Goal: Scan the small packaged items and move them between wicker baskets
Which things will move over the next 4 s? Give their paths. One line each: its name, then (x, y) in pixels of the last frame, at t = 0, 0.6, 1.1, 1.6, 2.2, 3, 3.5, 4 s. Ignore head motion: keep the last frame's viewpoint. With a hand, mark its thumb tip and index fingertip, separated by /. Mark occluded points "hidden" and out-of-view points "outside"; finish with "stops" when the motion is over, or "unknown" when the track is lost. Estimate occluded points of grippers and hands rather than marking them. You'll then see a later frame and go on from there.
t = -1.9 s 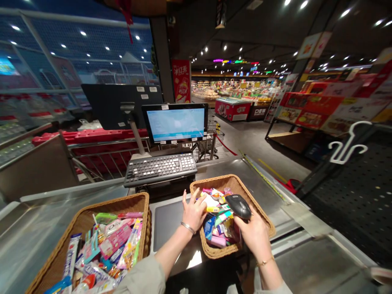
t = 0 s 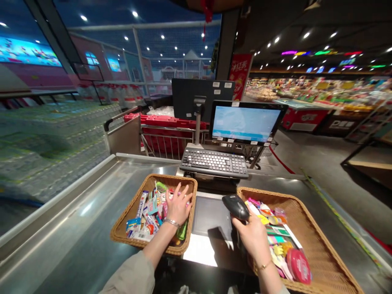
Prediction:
flat pink packet: (164, 211) (164, 211) (164, 211) (169, 206) (178, 195) (193, 195) (197, 196) (199, 195)
left hand: (191, 202)/(193, 195) (168, 210)/(171, 202) (165, 218)/(168, 202) (164, 213)/(166, 202) (175, 203)/(175, 191) (189, 203)/(190, 188) (192, 203)/(193, 188) (194, 203)/(196, 188)

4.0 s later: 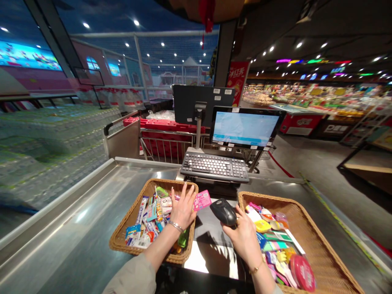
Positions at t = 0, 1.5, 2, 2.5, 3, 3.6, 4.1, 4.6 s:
black handheld barcode scanner: (224, 212) (259, 223) (282, 234) (303, 241) (328, 256) (346, 268) (295, 231) (253, 215)
flat pink packet: (202, 200) (230, 206) (248, 212) (260, 216) (270, 228) (287, 244) stops
left hand: (196, 208)/(198, 193) (224, 213)/(228, 197) (244, 219)/(247, 203) (258, 225)/(261, 207) (269, 237)/(271, 218) (279, 238)/(279, 218) (257, 226)/(254, 205) (220, 217)/(217, 198)
right hand: (226, 225)/(224, 220) (258, 234)/(258, 227) (280, 244)/(278, 240) (302, 251)/(296, 243) (326, 266)/(323, 258) (341, 274)/(338, 265) (293, 240)/(291, 235) (252, 224)/(250, 220)

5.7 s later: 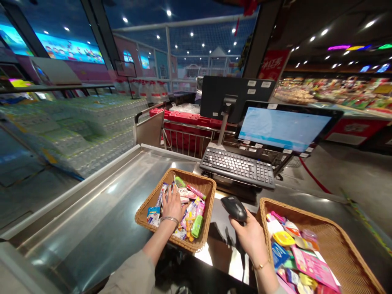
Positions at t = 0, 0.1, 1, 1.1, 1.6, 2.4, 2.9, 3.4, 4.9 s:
black handheld barcode scanner: (234, 209) (233, 208) (231, 203) (232, 202) (232, 202) (234, 204) (235, 206) (234, 205) (282, 226)
teal carded packet: hidden hidden (170, 192) (170, 192) (173, 190) (209, 190) (214, 189) (220, 188) (258, 202)
left hand: (186, 202)/(179, 192) (183, 202)/(175, 192) (174, 201)/(168, 196) (174, 201)/(168, 195) (171, 199)/(168, 191) (203, 198)/(202, 186) unknown
right hand: (233, 218)/(234, 209) (233, 217)/(234, 209) (231, 210)/(231, 206) (231, 209)/(232, 205) (233, 210)/(233, 206) (236, 216)/(233, 210) (237, 217)/(233, 212) (236, 217)/(233, 211) (277, 235)/(284, 228)

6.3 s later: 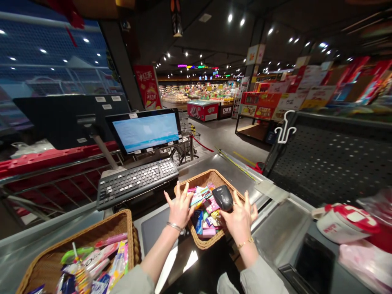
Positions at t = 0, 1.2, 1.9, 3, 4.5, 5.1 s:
black handheld barcode scanner: (223, 198) (218, 198) (187, 205) (143, 237) (148, 236) (148, 240)
teal carded packet: (201, 196) hidden (220, 221) stops
yellow striped lollipop: (83, 278) (83, 278) (83, 278) hidden (102, 255) (129, 231)
left hand: (194, 203)/(194, 194) (198, 207)/(193, 193) (130, 244)/(117, 230) (82, 279)/(89, 272) (95, 254)/(93, 253) (124, 234)/(119, 235)
right hand: (220, 204)/(226, 199) (215, 203)/(220, 201) (187, 211)/(191, 208) (143, 247)/(151, 244) (151, 248)/(153, 243) (156, 249)/(155, 248)

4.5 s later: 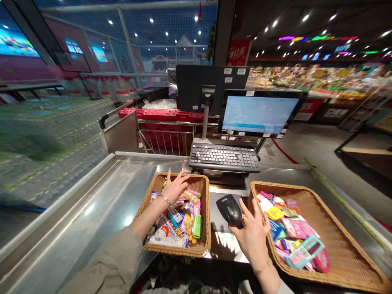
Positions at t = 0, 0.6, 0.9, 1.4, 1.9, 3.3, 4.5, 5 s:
black handheld barcode scanner: (230, 210) (232, 214) (233, 216) (233, 215) (233, 215) (259, 214) (337, 239) (352, 249)
yellow striped lollipop: (191, 197) (212, 194) (214, 194) (215, 193) (214, 193) (232, 193) (283, 212) (293, 245)
left hand: (188, 193)/(186, 191) (207, 193)/(204, 191) (208, 192)/(206, 192) (209, 193)/(207, 191) (209, 192)/(207, 191) (227, 190)/(225, 189) (281, 212)/(281, 212) (300, 221)/(308, 221)
right hand: (232, 222)/(233, 219) (240, 227)/(238, 225) (241, 229)/(239, 227) (241, 227)/(238, 224) (239, 227)/(237, 225) (266, 228)/(262, 218) (338, 246)/(336, 242) (353, 255)/(349, 250)

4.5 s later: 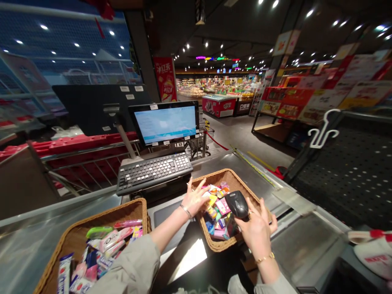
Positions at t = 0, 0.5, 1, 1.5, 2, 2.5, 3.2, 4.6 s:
black handheld barcode scanner: (237, 205) (246, 207) (223, 200) (193, 201) (167, 216) (159, 228) (162, 228) (163, 228)
yellow striped lollipop: (211, 201) (223, 225) stops
left hand: (208, 202)/(208, 202) (221, 203)/(225, 200) (200, 206)/(204, 192) (163, 224)/(162, 203) (127, 250)/(120, 229) (111, 257)/(104, 237) (107, 251)/(115, 240) (108, 248)/(108, 252)
right hand: (237, 211)/(239, 207) (245, 212)/(246, 209) (221, 207)/(224, 199) (194, 211)/(195, 202) (169, 227)/(169, 219) (161, 238)/(163, 232) (164, 238)/(166, 233) (166, 239)/(166, 232)

